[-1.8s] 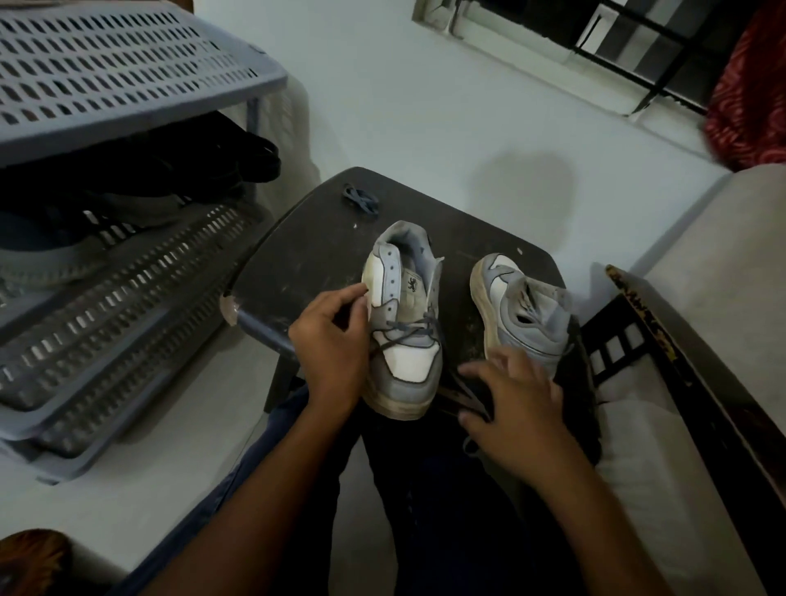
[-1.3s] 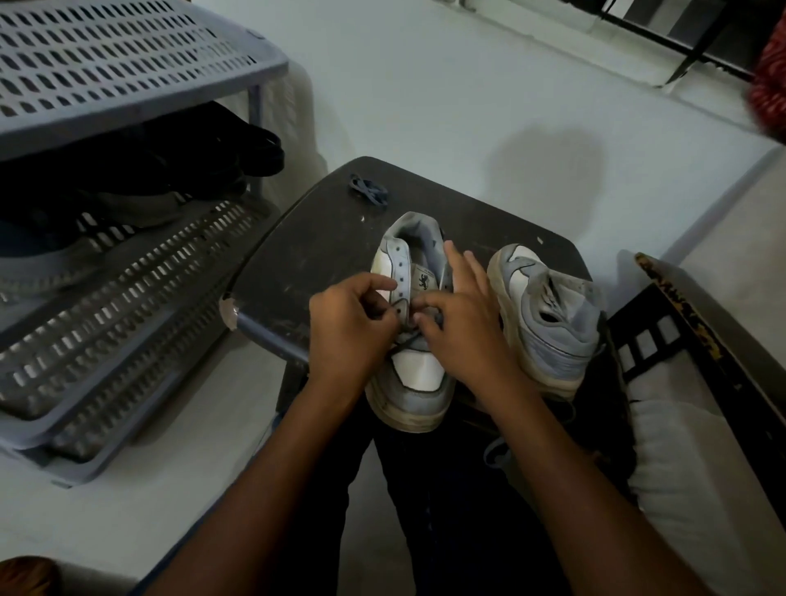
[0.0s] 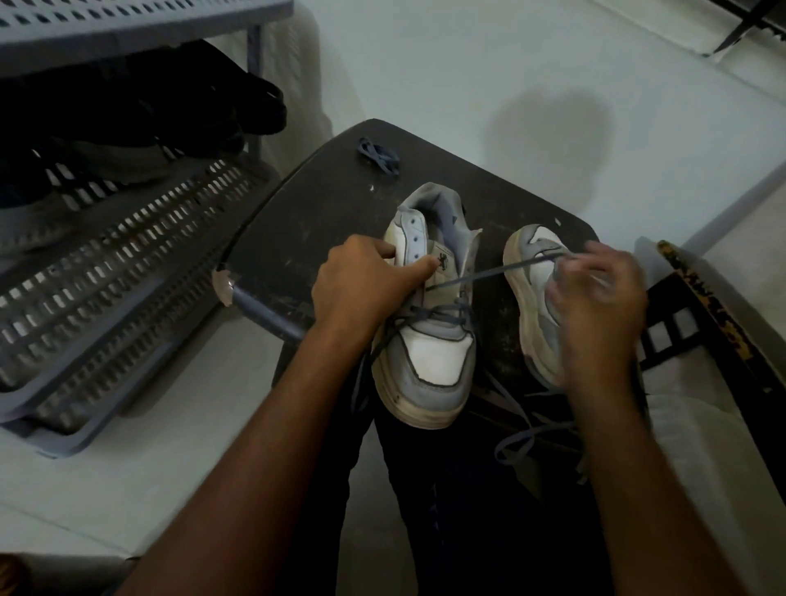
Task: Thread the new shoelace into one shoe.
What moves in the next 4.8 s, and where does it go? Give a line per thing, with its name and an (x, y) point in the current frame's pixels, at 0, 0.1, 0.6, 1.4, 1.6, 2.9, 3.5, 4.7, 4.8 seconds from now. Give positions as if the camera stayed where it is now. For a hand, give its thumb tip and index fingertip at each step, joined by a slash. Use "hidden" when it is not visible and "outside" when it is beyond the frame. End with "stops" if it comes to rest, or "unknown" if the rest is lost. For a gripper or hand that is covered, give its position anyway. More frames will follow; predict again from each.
grey and white sneaker: (427, 310) (428, 309) (426, 309) (422, 310) (423, 311) (442, 323) (450, 338) (447, 396) (447, 398)
long grey shoelace: (461, 283) (467, 285) (456, 275) (485, 277) (445, 308) (456, 305) (456, 324) (444, 353) (449, 348)
left hand: (440, 251)/(403, 250) (441, 251)/(405, 255) (436, 248)/(411, 259) (432, 248)/(416, 261) (434, 247)/(415, 256) (451, 281)/(445, 272) (453, 305)/(455, 295) (426, 245)/(438, 254) (457, 310)/(450, 301)
right hand: (569, 264)/(572, 259) (582, 258)/(579, 256) (563, 237)/(547, 245) (636, 232)/(617, 242) (489, 261)/(481, 253) (466, 293)/(459, 284) (481, 317)/(479, 278) (474, 343)/(458, 323) (455, 363)/(458, 321)

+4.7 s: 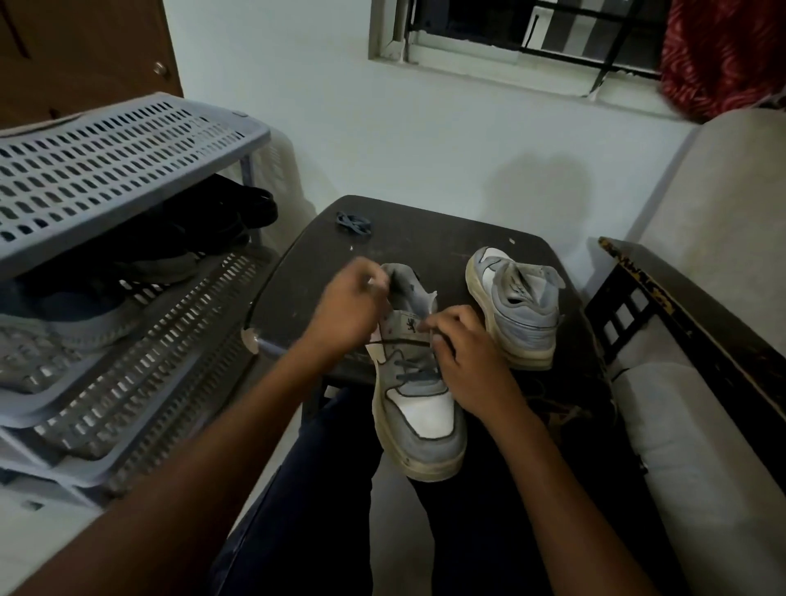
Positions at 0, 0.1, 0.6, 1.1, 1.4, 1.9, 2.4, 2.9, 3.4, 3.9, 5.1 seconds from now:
long grey shoelace: (408, 344) (415, 343) (410, 312) (423, 360) (408, 321) (408, 351) (437, 361) (473, 251) (417, 306) (397, 343) (388, 356)
left hand: (379, 275)/(388, 279) (413, 314)/(409, 311) (347, 238)/(358, 244) (431, 330)/(406, 351) (343, 234)/(337, 252) (389, 229)/(388, 200) (436, 340)/(450, 325) (359, 191)/(363, 231) (400, 291)/(407, 303) (398, 315)/(403, 323) (380, 323)/(377, 335)
right hand: (433, 337)/(420, 326) (421, 353)/(420, 324) (409, 365)/(426, 315) (410, 366)/(433, 310) (407, 362)/(426, 307) (416, 353)/(442, 314) (452, 328)/(445, 316) (532, 258)/(528, 223) (443, 289)/(435, 250) (392, 307)/(392, 274) (405, 342)/(390, 335)

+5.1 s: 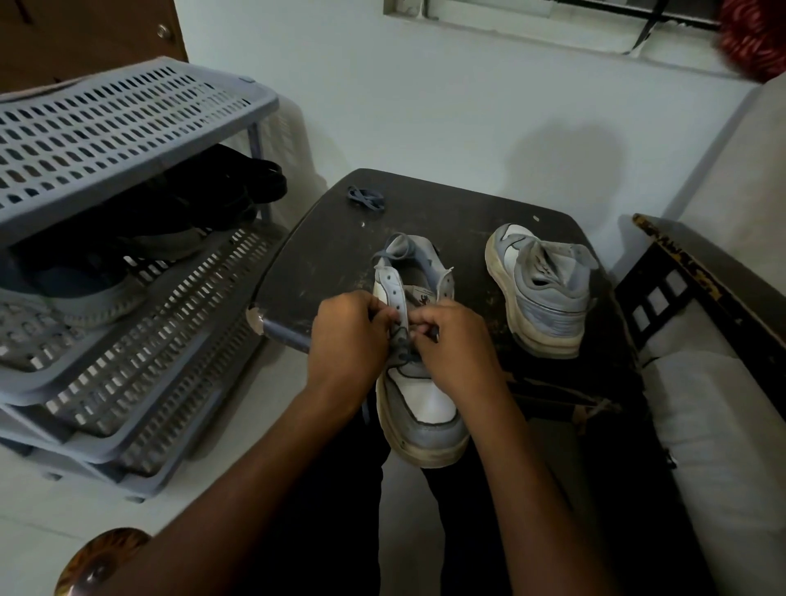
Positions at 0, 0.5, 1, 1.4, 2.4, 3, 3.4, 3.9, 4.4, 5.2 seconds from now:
long grey shoelace: (400, 342) (406, 343) (422, 335) (431, 314) (421, 330) (431, 336) (431, 337) (424, 335) stops
left hand: (391, 306)/(388, 319) (420, 290)/(384, 279) (410, 290)/(397, 294) (408, 291)/(392, 291) (399, 274)/(385, 267) (437, 306)/(440, 299) (436, 309)/(441, 302) (437, 306)/(440, 301) (437, 310)/(443, 307) (436, 310)/(439, 308)
right hand: (419, 327)/(403, 319) (412, 325)/(409, 330) (453, 296)/(447, 294) (556, 301)/(544, 302) (508, 323)/(500, 316) (460, 318)/(454, 313) (461, 313)/(457, 306) (444, 305)/(439, 299) (455, 313)/(451, 305) (452, 317)/(462, 289)

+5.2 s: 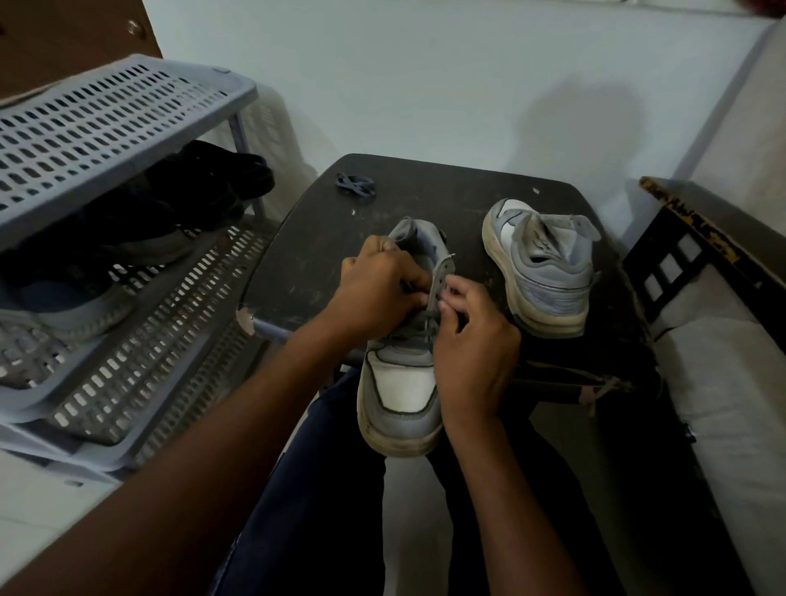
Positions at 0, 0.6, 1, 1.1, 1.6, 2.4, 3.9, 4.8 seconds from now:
long grey shoelace: (420, 320) (386, 275) (418, 309) (399, 307) (424, 308) (389, 284) (389, 290) (368, 299)
left hand: (427, 297)/(430, 295) (308, 230)/(313, 221) (408, 260)/(411, 278) (342, 222)/(339, 219) (419, 270)/(414, 282) (329, 202)/(315, 214) (336, 240)/(356, 252) (369, 270)/(361, 306)
right hand: (444, 303)/(453, 273) (412, 331)/(443, 273) (405, 328)/(442, 275) (405, 327)/(444, 275) (405, 324)/(440, 279) (404, 324)/(442, 278) (414, 323)/(418, 289) (384, 287)/(366, 260)

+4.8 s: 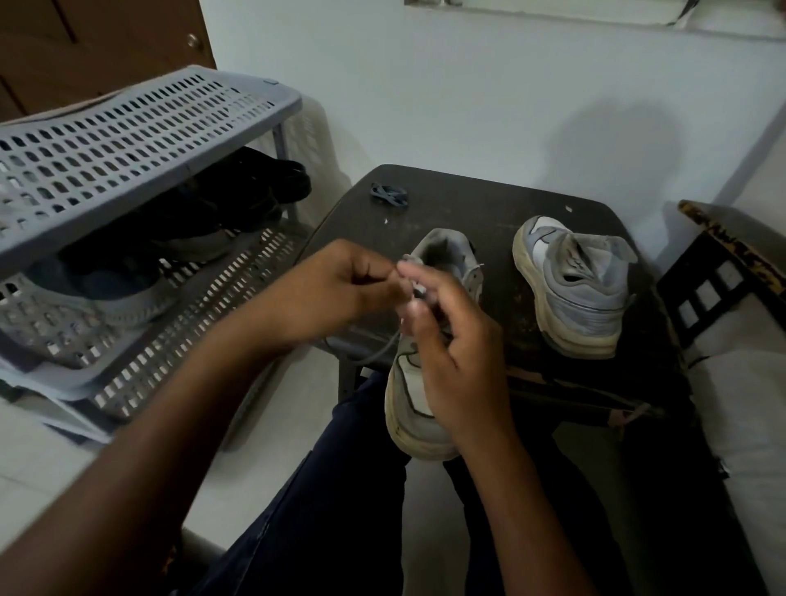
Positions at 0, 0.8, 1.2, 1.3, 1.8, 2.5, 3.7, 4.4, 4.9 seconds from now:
grey and white sneaker: (420, 350) (420, 350) (430, 345) (431, 344) (433, 343) (435, 342) stops
long grey shoelace: (408, 307) (422, 301) (416, 315) (417, 315) (422, 319) (428, 312) (449, 315) stops
left hand: (411, 280)/(401, 313) (408, 292)/(412, 303) (405, 289)/(399, 301) (405, 286)/(398, 300) (436, 282)/(410, 298) (428, 280)/(413, 294) (421, 274)/(394, 234) (427, 271)/(426, 252) (455, 292)/(461, 291)
right hand: (423, 297)/(407, 270) (440, 286)/(438, 285) (427, 306)/(423, 292) (426, 304)/(423, 289) (430, 300)/(431, 296) (436, 304)/(436, 303) (533, 292)/(531, 278) (498, 291)/(492, 279) (483, 289)/(495, 260)

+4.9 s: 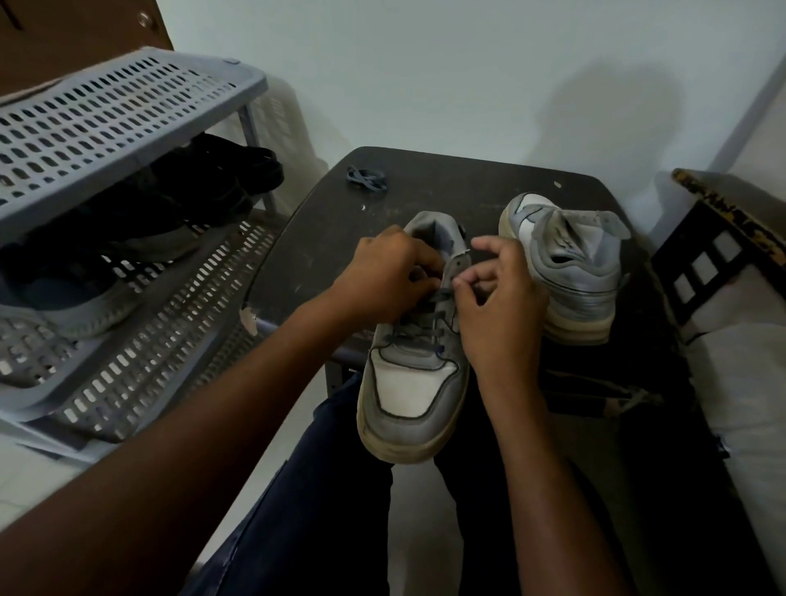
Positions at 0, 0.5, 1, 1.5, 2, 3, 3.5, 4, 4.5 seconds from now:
long grey shoelace: (426, 307) (411, 298) (413, 313) (402, 290) (415, 298) (413, 312) (411, 314) (415, 311) (402, 296)
left hand: (434, 281)/(440, 279) (403, 244)/(398, 236) (437, 262)/(431, 256) (307, 164)/(320, 172) (420, 219)/(435, 206) (377, 252)/(384, 235) (391, 259)/(390, 249) (392, 242)/(393, 248) (340, 236)/(348, 242)
right hand: (462, 277)/(474, 244) (426, 305)/(447, 253) (419, 305)/(471, 249) (422, 301)/(480, 251) (462, 265)/(462, 240) (426, 243)/(421, 243) (413, 249)/(408, 250) (421, 244)/(400, 247) (456, 242)/(428, 235)

